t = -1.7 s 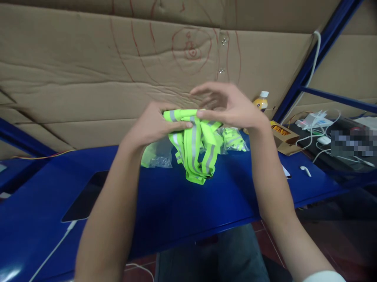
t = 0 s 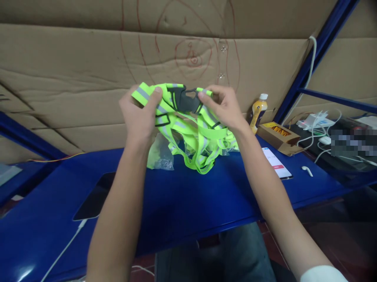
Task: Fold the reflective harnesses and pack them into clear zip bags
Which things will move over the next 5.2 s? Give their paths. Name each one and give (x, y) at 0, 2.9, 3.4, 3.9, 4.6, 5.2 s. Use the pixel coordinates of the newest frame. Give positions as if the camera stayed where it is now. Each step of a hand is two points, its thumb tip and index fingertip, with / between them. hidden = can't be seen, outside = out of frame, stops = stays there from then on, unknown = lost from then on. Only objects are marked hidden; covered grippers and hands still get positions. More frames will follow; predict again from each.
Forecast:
neon green reflective harness with black buckle: (188, 125) (191, 153) (188, 152) (190, 155) (201, 166) (199, 167)
left hand: (161, 86)/(155, 97) (95, 117)/(110, 126) unknown
right hand: (191, 92)/(200, 103) (300, 100)/(278, 111) (352, 99)/(335, 112) (223, 142)/(217, 131) (215, 158)/(205, 146) (204, 165)/(196, 152)

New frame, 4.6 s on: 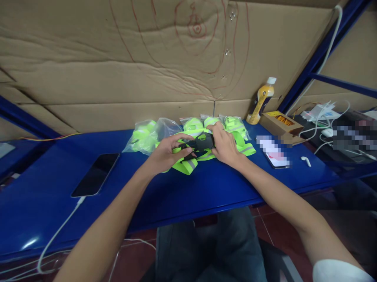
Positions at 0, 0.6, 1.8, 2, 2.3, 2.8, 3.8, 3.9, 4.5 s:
neon green reflective harness with black buckle: (200, 150) (198, 152) (197, 125) (195, 120) (187, 123) (189, 125) (190, 132) (191, 132) (198, 131)
left hand: (196, 149)/(195, 141) (197, 152)/(197, 139) (184, 71)/(189, 95) (190, 83)/(186, 98) (186, 106)/(177, 104) (171, 61)/(186, 100) (202, 98)/(197, 105) (197, 87)/(193, 103) (188, 74)/(193, 94)
right hand: (215, 144)/(205, 131) (203, 150)/(196, 136) (206, 94)/(198, 91) (201, 89)/(186, 72) (194, 104)/(189, 91) (194, 105)/(205, 109) unknown

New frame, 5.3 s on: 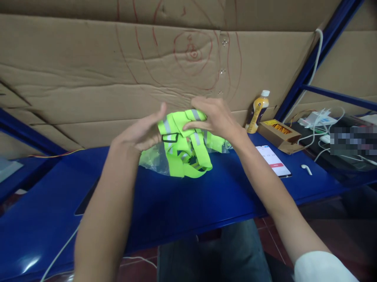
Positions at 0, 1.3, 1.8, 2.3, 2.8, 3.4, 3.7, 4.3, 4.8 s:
neon green reflective harness with black buckle: (185, 143) (193, 153) (194, 155) (194, 161) (197, 153) (194, 151) (195, 156) (197, 160) (198, 161)
left hand: (180, 114)/(184, 126) (192, 145)/(183, 147) (198, 150)/(189, 145) (199, 156)/(193, 146) (180, 130)/(197, 147) (197, 156)/(191, 139) (180, 134)/(184, 146) (185, 143)/(193, 148) (191, 144)/(195, 147)
right hand: (181, 126)/(194, 117) (208, 142)/(204, 136) (202, 142)/(200, 132) (202, 160)/(194, 146) (206, 151)/(197, 142) (200, 156)/(196, 132) (195, 159)/(195, 144) (190, 163)/(193, 149) (194, 168)/(190, 151)

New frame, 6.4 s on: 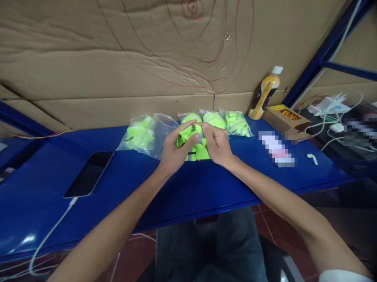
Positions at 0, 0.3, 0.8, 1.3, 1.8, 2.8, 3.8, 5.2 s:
neon green reflective harness with black buckle: (193, 143) (191, 144) (195, 145) (196, 145) (197, 147) (219, 120) hidden (199, 144)
clear zip bag: (164, 132) (164, 132) (164, 132) (164, 132) (164, 132) (187, 125) (157, 148) (151, 148)
left hand: (199, 134)/(198, 125) (200, 137)/(196, 133) (188, 130)/(201, 128) (194, 138)/(197, 116) (192, 136)/(200, 119) (182, 139)/(182, 103) (201, 147)/(191, 116) (202, 153)/(196, 114)
right hand: (204, 124)/(191, 130) (200, 127)/(190, 128) (182, 152)/(188, 133) (183, 158)/(186, 131) (184, 161)/(191, 145) (211, 122)/(215, 113) unknown

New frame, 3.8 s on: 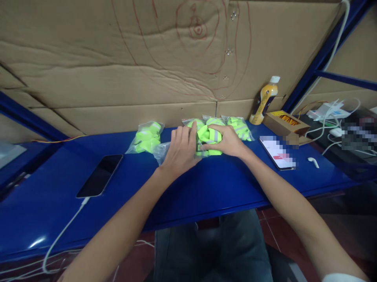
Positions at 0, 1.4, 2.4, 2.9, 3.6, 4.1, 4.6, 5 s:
clear zip bag: (165, 150) (161, 151) (166, 147) (164, 149) (163, 149) (161, 149) (164, 153) (172, 153)
left hand: (205, 151)/(195, 122) (206, 156)/(200, 120) (196, 153)/(193, 129) (196, 156)/(196, 140) (196, 158)/(197, 141) (195, 155)/(192, 136) (201, 155)/(195, 125) (204, 157)/(195, 140)

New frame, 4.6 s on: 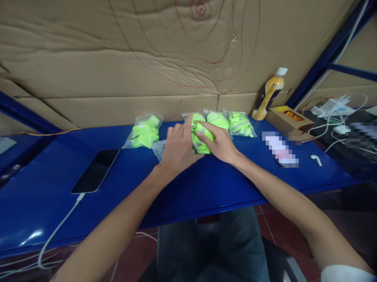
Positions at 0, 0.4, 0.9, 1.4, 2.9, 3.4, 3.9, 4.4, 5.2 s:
neon green reflective harness with black buckle: (202, 139) (203, 141) (202, 134) (194, 138) (189, 147) (195, 141) (189, 137) (188, 139) (185, 145)
clear zip bag: (163, 148) (171, 148) (186, 138) (163, 141) (175, 160) (186, 146) (187, 137) (188, 139) (185, 142)
left hand: (201, 151)/(195, 119) (204, 153)/(196, 135) (206, 148)/(190, 120) (193, 142)/(188, 124) (203, 151)/(196, 143) (199, 153)/(190, 135) (200, 148)/(190, 130) (200, 148)/(193, 136) (188, 122)/(182, 125)
right hand: (197, 134)/(195, 128) (202, 154)/(197, 133) (203, 144)/(200, 128) (192, 152)/(193, 136) (195, 146)/(204, 147) (196, 144)/(214, 146) (198, 147)/(196, 142) (197, 146)/(190, 144) (191, 137)/(193, 118)

